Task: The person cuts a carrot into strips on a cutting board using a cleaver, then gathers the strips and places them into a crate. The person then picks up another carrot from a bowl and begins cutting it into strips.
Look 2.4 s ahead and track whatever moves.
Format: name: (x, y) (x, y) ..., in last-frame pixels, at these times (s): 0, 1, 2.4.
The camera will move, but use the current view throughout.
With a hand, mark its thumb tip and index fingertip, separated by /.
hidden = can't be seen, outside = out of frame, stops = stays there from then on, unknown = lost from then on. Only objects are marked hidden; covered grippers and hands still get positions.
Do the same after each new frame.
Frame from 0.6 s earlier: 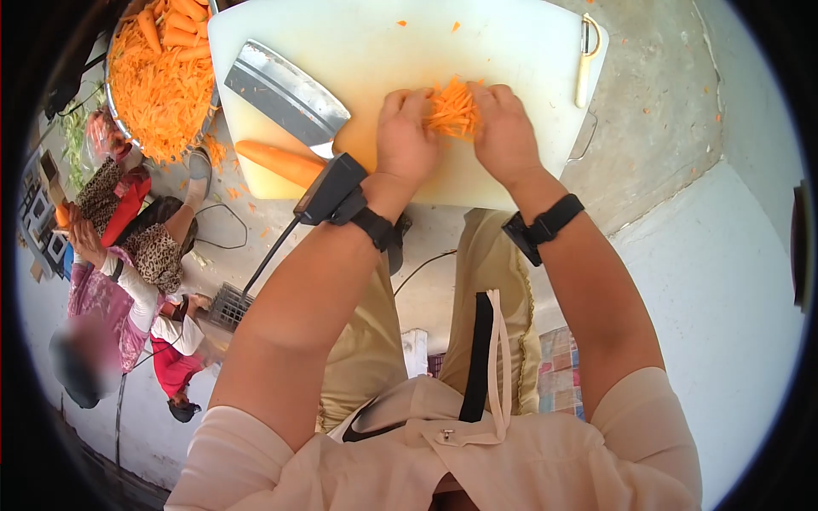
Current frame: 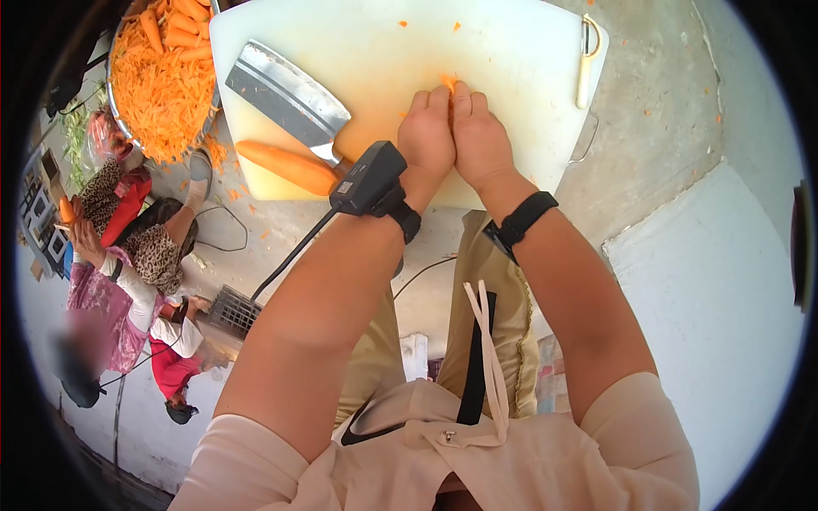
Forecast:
small carrot scraps: hidden (443, 116) (423, 129)
left hand: (441, 119)/(446, 93) outside (418, 140)/(424, 126)
right hand: (459, 130)/(459, 89) (494, 24)/outside (450, 137)/(433, 120)

